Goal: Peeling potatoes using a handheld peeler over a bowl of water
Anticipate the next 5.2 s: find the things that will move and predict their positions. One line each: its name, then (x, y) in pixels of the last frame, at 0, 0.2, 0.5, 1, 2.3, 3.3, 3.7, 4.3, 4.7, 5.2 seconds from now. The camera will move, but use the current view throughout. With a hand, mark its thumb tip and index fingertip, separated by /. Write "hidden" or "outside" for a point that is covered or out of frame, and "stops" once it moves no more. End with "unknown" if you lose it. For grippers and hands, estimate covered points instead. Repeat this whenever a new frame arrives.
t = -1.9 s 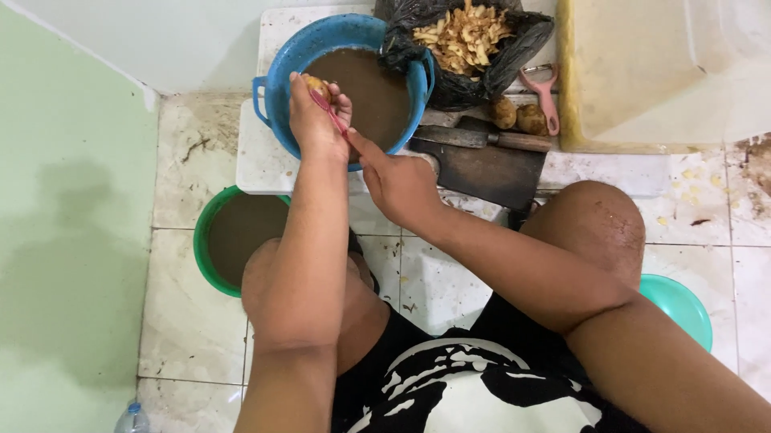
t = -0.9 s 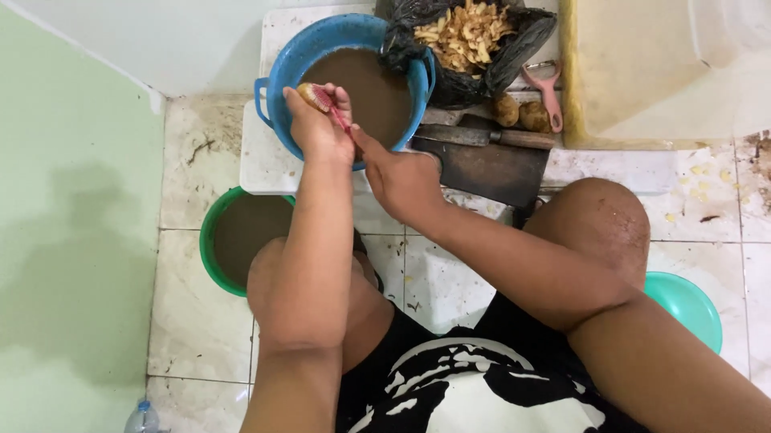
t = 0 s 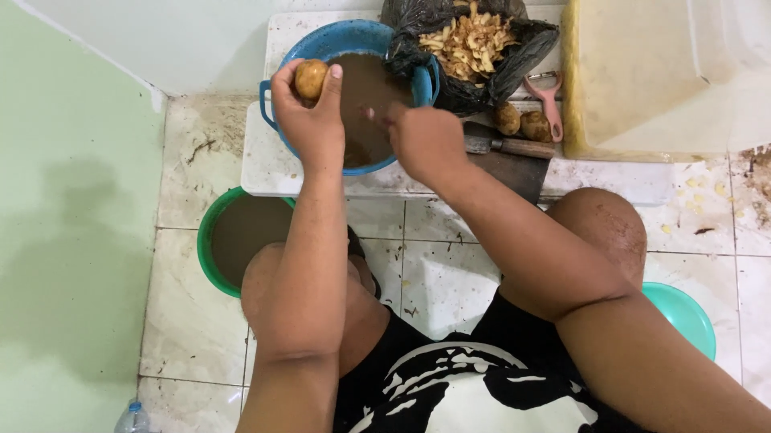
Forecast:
small potato: (311, 79) (318, 74) (318, 72) (335, 87) (304, 94) (311, 104) (311, 98) (298, 84) (299, 88) (292, 84)
red toothbrush: (373, 115) (378, 127) (370, 96) (363, 112) (366, 113) (348, 135) (349, 125) (349, 144) (342, 144) (371, 115)
left hand: (333, 69)/(306, 64) (341, 73)/(304, 42) (313, 64)/(311, 50) (325, 68)/(339, 86) (266, 92)/(304, 79) (283, 84)/(313, 91) (282, 83)/(320, 74) (265, 70)/(292, 57) (268, 77)/(284, 62) (257, 73)/(293, 58)
right hand: (394, 124)/(396, 128) (390, 134)/(392, 142) (390, 114)/(376, 94) (379, 131)/(366, 110) (385, 132)/(373, 118) (369, 167)/(358, 146) (365, 155)/(358, 131) (374, 166)/(359, 143) (370, 170)/(354, 148) (387, 136)/(377, 112)

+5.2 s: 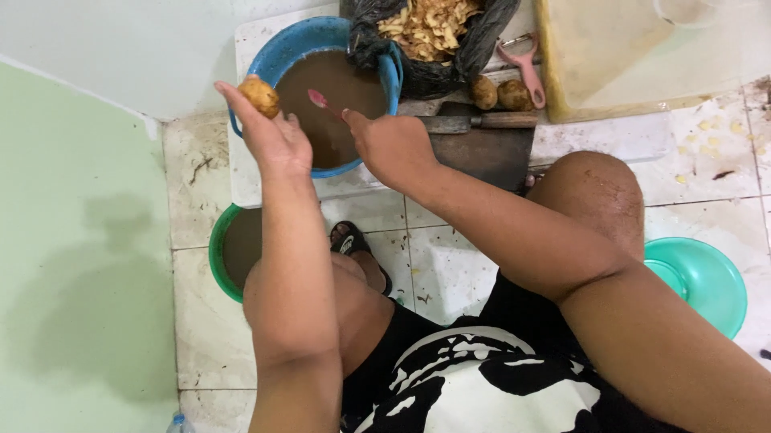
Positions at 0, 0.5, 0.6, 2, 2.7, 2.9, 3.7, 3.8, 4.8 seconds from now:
small potato: (258, 97) (269, 108) (278, 104) (257, 101) (283, 98) (270, 103) (277, 107) (280, 109) (288, 108)
red toothbrush: (343, 114) (329, 123) (326, 124) (340, 107) (392, 117) (384, 106) (352, 63) (341, 78) (323, 95)
left hand: (217, 93)/(256, 71) (231, 102)/(262, 96) (248, 97)/(271, 90) (228, 95)/(245, 85) (257, 86)/(276, 75) (249, 92)/(260, 84) (254, 97)/(277, 94) (254, 92)/(283, 95) (266, 91)/(286, 100)
right hand: (363, 133)/(349, 110) (349, 142)/(336, 126) (348, 148)/(330, 120) (363, 129)/(348, 110) (410, 121)/(412, 131) (413, 90)/(413, 85) (372, 88)/(348, 65) (367, 110)/(338, 82) (337, 127)/(320, 104)

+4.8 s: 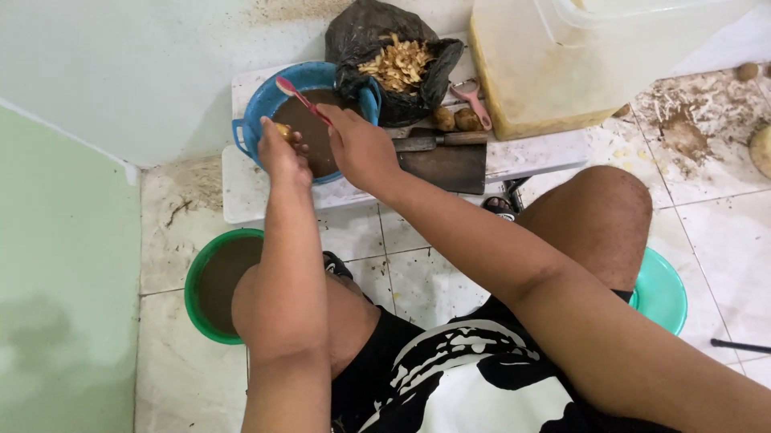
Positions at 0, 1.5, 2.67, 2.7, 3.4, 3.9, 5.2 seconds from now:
small potato: (281, 131) (308, 82) (312, 72) (312, 74) (296, 75) (336, 83) (390, 37)
red toothbrush: (317, 112) (446, 51) stops
pink Y-shaped peeler: (472, 101) (472, 101) hidden hidden outside (436, 35) (422, 28)
left hand: (264, 116)/(279, 126) (310, 71)/(303, 74) (328, 67)/(313, 56) (327, 67)/(312, 56) (298, 71)/(311, 71) (331, 66)/(349, 69) (377, 10)/(395, 16)
right hand: (333, 129)/(318, 113) (479, 273)/(485, 276) (457, 94)/(460, 85) (462, 94)/(460, 87) (447, 10)/outside (439, 41)/(431, 39) (427, 32)/(420, 22)

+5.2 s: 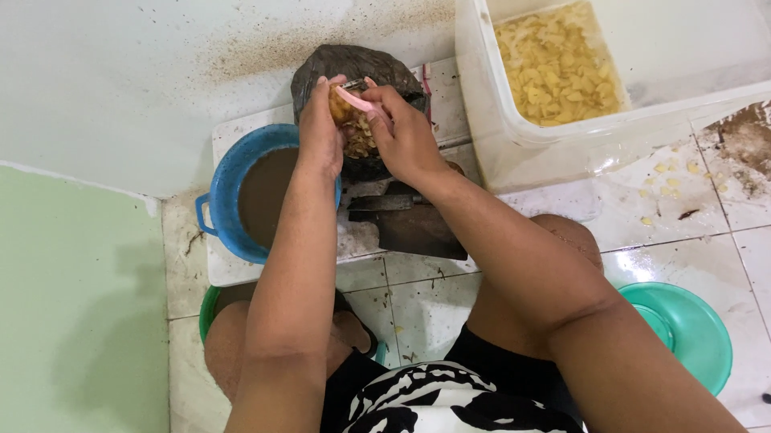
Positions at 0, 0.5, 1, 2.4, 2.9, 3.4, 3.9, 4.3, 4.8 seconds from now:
small potato: (341, 103) (341, 106) (345, 101) (335, 92) (316, 96) (334, 111) (341, 106) (343, 102) (330, 89)
pink Y-shaped peeler: (364, 106) (357, 105) (358, 104) (356, 125) (357, 123) (358, 113) (360, 108) (362, 109) (353, 125)
left hand: (320, 80)/(347, 77) (319, 78)/(346, 86) (319, 75)/(351, 81) (308, 80)/(338, 76) (292, 74)/(315, 86) (320, 87)/(342, 94) (324, 80)/(349, 85) (325, 81)/(350, 85) (304, 74)/(332, 75)
right hand: (369, 112)/(362, 99) (364, 111)/(356, 99) (363, 110)/(354, 100) (361, 130)/(356, 126) (365, 133)/(357, 130) (362, 118)/(357, 112) (368, 114)/(361, 106) (370, 117)/(364, 106) (359, 131)/(353, 117)

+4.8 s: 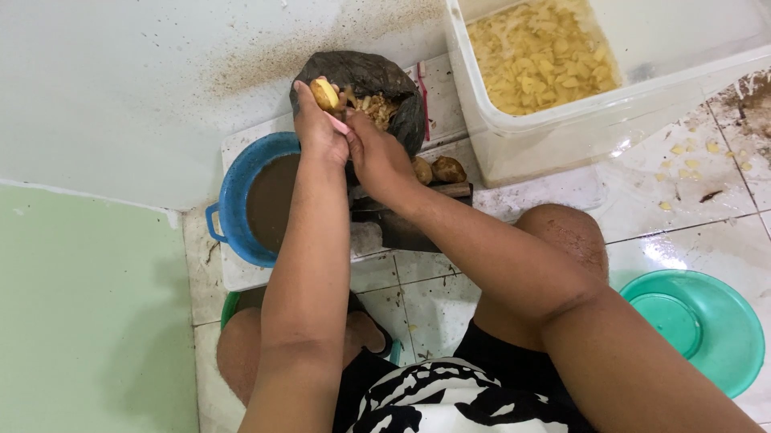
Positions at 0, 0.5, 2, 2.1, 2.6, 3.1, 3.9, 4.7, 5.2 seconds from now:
small potato: (323, 94) (321, 104) (320, 104) (316, 105) (336, 123) (331, 119) (326, 102) (314, 103) (321, 118)
pink Y-shaped peeler: (342, 127) (352, 115) (342, 137) (341, 137) (344, 116) (342, 121) (342, 125) (361, 127) (340, 120)
left hand: (296, 82)/(324, 80) (301, 84)/(320, 86) (295, 95)/(318, 95) (293, 93)/(315, 95) (310, 99)/(327, 101) (306, 99)/(323, 93) (306, 95)/(323, 93) (297, 89)/(305, 91) (297, 102)/(318, 101)
right hand: (349, 132)/(344, 119) (360, 118)/(352, 111) (350, 142)/(345, 137) (349, 140)/(342, 139) (352, 120)/(346, 113) (352, 124)/(342, 117) (350, 132)/(344, 124) (369, 116)/(357, 127) (347, 117)/(340, 109)

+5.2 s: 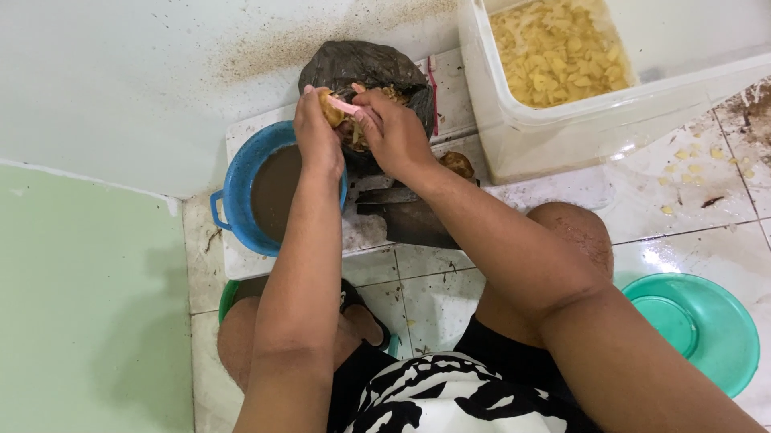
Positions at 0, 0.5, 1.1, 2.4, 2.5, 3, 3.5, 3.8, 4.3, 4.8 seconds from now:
small potato: (330, 107) (339, 110) (338, 98) (319, 92) (324, 97) (337, 109) (337, 99) (337, 94) (337, 91) (330, 89)
pink Y-shaped peeler: (352, 109) (355, 106) (356, 110) (368, 105) (361, 101) (353, 109) (355, 108) (354, 111) (354, 110) (353, 120)
left hand: (307, 90)/(328, 90) (313, 87)/(332, 91) (318, 84)/(329, 79) (301, 89)/(311, 73) (305, 91)/(320, 75) (317, 93)/(339, 84) (312, 91)/(330, 78) (313, 94)/(328, 79) (319, 86)/(324, 77) (307, 83)/(314, 72)
right hand: (359, 106)/(352, 98) (363, 105)/(358, 100) (366, 113)/(359, 106) (374, 109)/(369, 103) (366, 107)/(367, 95) (362, 111)/(358, 103) (361, 112)/(358, 110) (361, 112)/(360, 90) (361, 111)/(357, 94) (357, 122)/(365, 131)

